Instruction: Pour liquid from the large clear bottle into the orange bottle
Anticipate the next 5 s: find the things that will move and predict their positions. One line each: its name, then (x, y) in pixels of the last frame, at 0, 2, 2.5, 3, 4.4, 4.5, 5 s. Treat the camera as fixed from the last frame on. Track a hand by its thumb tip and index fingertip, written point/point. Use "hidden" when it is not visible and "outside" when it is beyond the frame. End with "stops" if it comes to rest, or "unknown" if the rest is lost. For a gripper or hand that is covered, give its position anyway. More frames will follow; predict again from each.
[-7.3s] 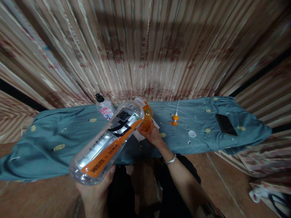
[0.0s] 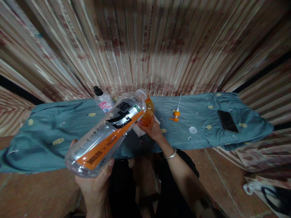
left hand: (110, 153)/(83, 136) (115, 152)/(98, 150) (115, 152)/(99, 154) (116, 153)/(97, 151) (115, 152)/(97, 147) (115, 152)/(97, 147) (115, 152)/(97, 150)

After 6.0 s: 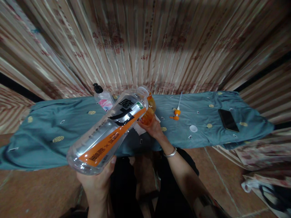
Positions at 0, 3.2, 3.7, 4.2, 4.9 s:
left hand: (116, 150)/(99, 147) (114, 148)/(99, 142) (112, 148)/(96, 141) (113, 145)/(97, 137) (113, 148)/(100, 140)

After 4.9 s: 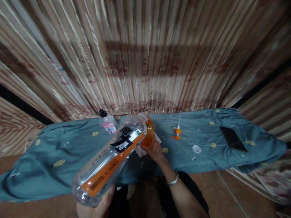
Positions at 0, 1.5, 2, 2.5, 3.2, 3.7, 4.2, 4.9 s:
left hand: (113, 174)/(101, 164) (115, 178)/(99, 173) (115, 178)/(100, 172) (114, 179)/(99, 173) (115, 178)/(101, 176) (115, 178)/(99, 176) (113, 177)/(99, 176) (114, 178)/(99, 173)

